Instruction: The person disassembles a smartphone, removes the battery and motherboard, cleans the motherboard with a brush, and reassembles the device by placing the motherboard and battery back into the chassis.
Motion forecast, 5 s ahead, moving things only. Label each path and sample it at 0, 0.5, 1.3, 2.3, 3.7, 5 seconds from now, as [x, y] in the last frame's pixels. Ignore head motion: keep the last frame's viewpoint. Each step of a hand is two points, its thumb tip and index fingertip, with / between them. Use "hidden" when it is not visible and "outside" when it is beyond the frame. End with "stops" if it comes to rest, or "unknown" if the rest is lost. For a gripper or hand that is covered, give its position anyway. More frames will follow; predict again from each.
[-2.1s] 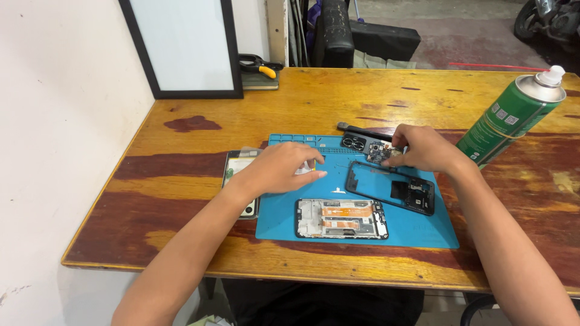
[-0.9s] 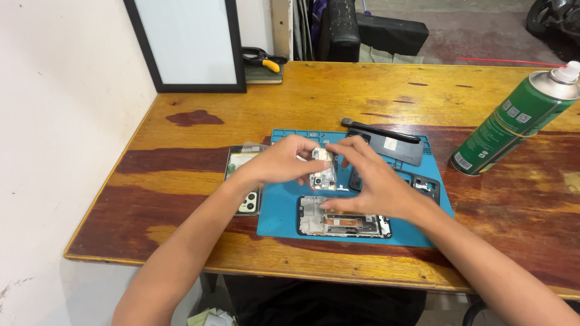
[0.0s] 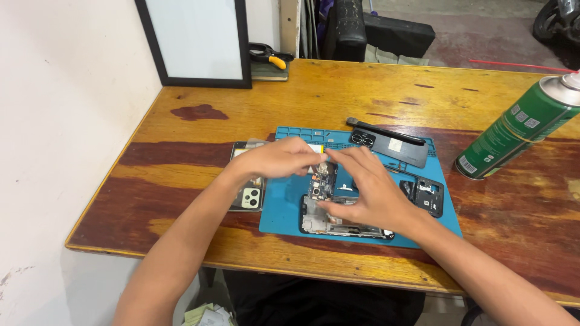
small phone motherboard: [323, 180] [299, 210] [307, 211] [314, 210] [313, 175] [316, 210]
left hand: [328, 157]/[308, 176] [299, 197]/[290, 198] [310, 194]/[295, 202] [314, 199]/[301, 199] [311, 159]/[309, 163] [313, 195]/[313, 189]
right hand: [323, 208]/[327, 151] [320, 238]/[318, 176] [334, 236]/[330, 211] [345, 241]/[330, 203] [345, 242]/[334, 198] [345, 241]/[330, 207]

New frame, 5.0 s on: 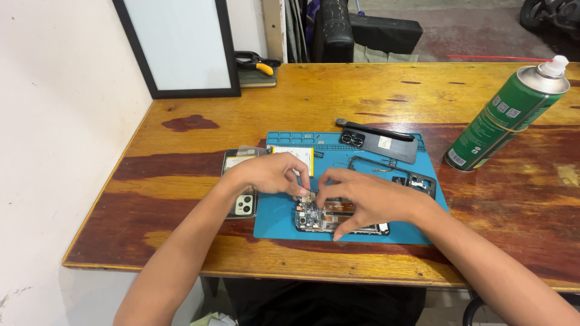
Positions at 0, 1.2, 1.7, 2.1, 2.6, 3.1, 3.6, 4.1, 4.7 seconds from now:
left hand: [304, 197]/[305, 191] [307, 200]/[305, 192] [305, 202]/[305, 192] [306, 216]/[308, 188] [303, 226]/[318, 191] stops
right hand: [337, 241]/[321, 208] [335, 241]/[330, 216] [336, 242]/[331, 199] [335, 243]/[330, 202] [336, 241]/[328, 217] [336, 239]/[329, 221] [340, 243]/[332, 223] [339, 246]/[324, 220] [338, 244]/[330, 222]

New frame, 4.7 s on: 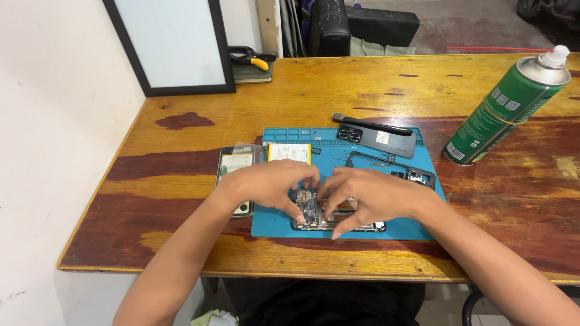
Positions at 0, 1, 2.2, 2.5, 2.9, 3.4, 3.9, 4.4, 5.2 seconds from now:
small phone motherboard: [304, 207] [303, 208] [306, 216] [307, 215] [306, 212] [307, 211] [307, 210] [308, 211] [295, 198]
left hand: [301, 223]/[313, 189] [306, 219]/[309, 190] [306, 225]/[309, 197] [309, 225]/[310, 194] [288, 221]/[295, 189] [291, 220]/[296, 192] [300, 219]/[296, 191] [299, 240]/[294, 192] [298, 201]/[287, 182]

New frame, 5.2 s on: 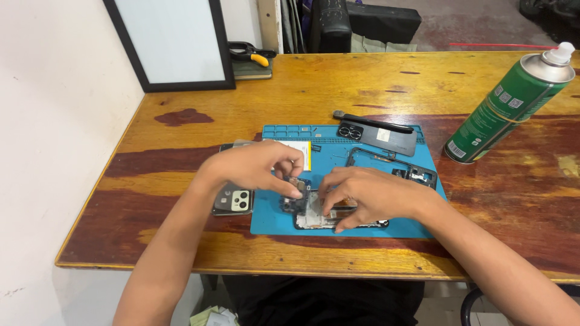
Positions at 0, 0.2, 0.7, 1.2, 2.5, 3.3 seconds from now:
small phone motherboard: [295, 196] [285, 211] [279, 225] [278, 227] [292, 215] [308, 204]
left hand: [298, 199]/[287, 180] [291, 209]/[293, 193] [285, 220]/[300, 192] [286, 225]/[307, 193] [299, 210]/[317, 169] [307, 192]/[305, 184]

